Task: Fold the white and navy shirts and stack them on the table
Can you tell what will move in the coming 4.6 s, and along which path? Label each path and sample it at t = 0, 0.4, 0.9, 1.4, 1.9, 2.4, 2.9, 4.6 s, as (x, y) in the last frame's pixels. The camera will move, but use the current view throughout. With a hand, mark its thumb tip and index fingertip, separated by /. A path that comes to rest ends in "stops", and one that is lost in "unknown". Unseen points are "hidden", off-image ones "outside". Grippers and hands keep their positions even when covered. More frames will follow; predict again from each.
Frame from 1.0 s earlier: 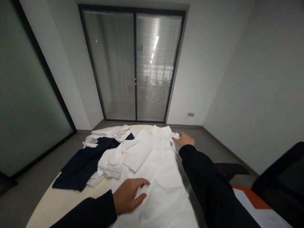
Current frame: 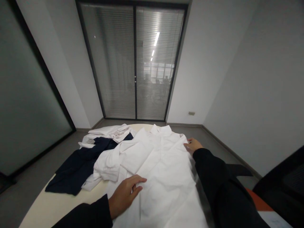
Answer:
white collared long-sleeve shirt: (159, 174) (159, 175) (159, 176) (156, 175) (156, 176) (156, 190) (153, 211) (159, 214)
left hand: (141, 188)/(146, 182) (140, 189)/(146, 182) (135, 198)/(141, 182) (133, 198)/(140, 188) (134, 198)/(137, 191) (119, 189)/(122, 181) (112, 168)/(113, 164) (127, 158)/(126, 148)
right hand: (186, 144)/(187, 142) (191, 143)/(192, 141) (187, 143)/(184, 137) (183, 139)/(181, 137) (178, 142)/(181, 138) (178, 161)/(180, 152) unknown

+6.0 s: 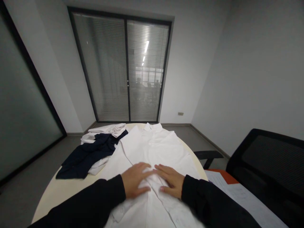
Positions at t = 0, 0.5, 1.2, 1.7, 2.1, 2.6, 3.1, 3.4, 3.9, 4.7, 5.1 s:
left hand: (149, 190)/(156, 172) outside (155, 184)/(156, 166) (154, 172)/(155, 159) (161, 174)/(163, 161) unknown

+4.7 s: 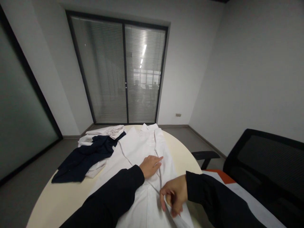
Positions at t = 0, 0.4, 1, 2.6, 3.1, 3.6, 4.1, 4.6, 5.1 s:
white collared long-sleeve shirt: (144, 174) (145, 173) (145, 173) (142, 172) (141, 170) (145, 170) (147, 170) (152, 170) (150, 171)
left hand: (160, 164)/(163, 159) (157, 157)/(158, 149) (158, 165)/(159, 154) outside (128, 154)/(126, 149) (128, 149)/(129, 145) (133, 144)/(133, 141) (145, 157)/(149, 150) (126, 173)/(127, 164)
right hand: (181, 226)/(164, 212) outside/(159, 216) (170, 222)/(156, 211) (155, 155)/(154, 147) (152, 155)/(154, 147) (157, 159)/(160, 151) (157, 159)/(155, 151) (157, 160)/(152, 152) (153, 162)/(151, 155)

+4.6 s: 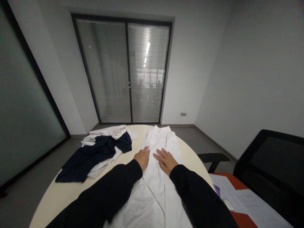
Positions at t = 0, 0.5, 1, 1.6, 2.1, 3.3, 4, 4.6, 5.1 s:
white collared long-sleeve shirt: (154, 174) (152, 175) (148, 178) (151, 177) (152, 175) (154, 174) (154, 172) (154, 172) (155, 170)
left hand: (147, 159)/(151, 153) (126, 177)/(128, 166) (101, 203)/(108, 190) outside/(119, 227) outside/(123, 226) (133, 213)/(141, 210) outside/(158, 208) (144, 180)/(148, 167) (141, 149)/(141, 146)
right hand: (160, 163)/(154, 154) (156, 166)/(154, 158) (155, 169)/(153, 158) (155, 166)/(153, 158) (153, 157)/(148, 152) (153, 158)/(149, 159) (150, 166)/(147, 159) (159, 156)/(157, 149) (170, 146)/(171, 139)

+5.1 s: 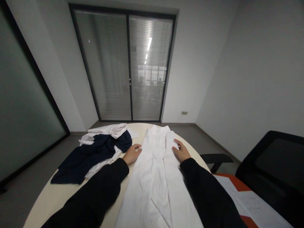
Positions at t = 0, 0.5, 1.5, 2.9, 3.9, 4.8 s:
white collared long-sleeve shirt: (157, 172) (157, 169) (158, 172) (158, 180) (158, 186) (158, 186)
left hand: (142, 150)/(142, 147) (146, 144)/(147, 143) (151, 142)/(150, 142) unknown
right hand: (173, 148)/(174, 140) (173, 142)/(172, 139) (172, 150)/(169, 143) (166, 175)/(161, 159) (177, 170)/(173, 162) (161, 195)/(158, 177)

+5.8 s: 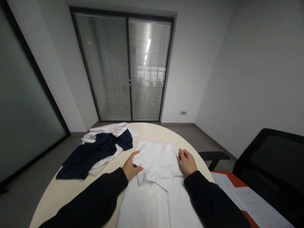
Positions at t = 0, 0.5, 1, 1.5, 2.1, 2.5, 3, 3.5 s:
left hand: (143, 168)/(139, 152) (144, 165)/(140, 152) (143, 161)/(140, 155) (143, 161)/(141, 155) (145, 163)/(142, 154) (145, 165)/(142, 156) (144, 166)/(141, 155) (146, 163)/(142, 152)
right hand: (178, 150)/(178, 154) (172, 161)/(174, 150) (175, 150)/(174, 141) (173, 147)/(173, 142) (172, 150)/(174, 142) (175, 167)/(171, 151) (171, 183)/(168, 166) (179, 160)/(180, 158)

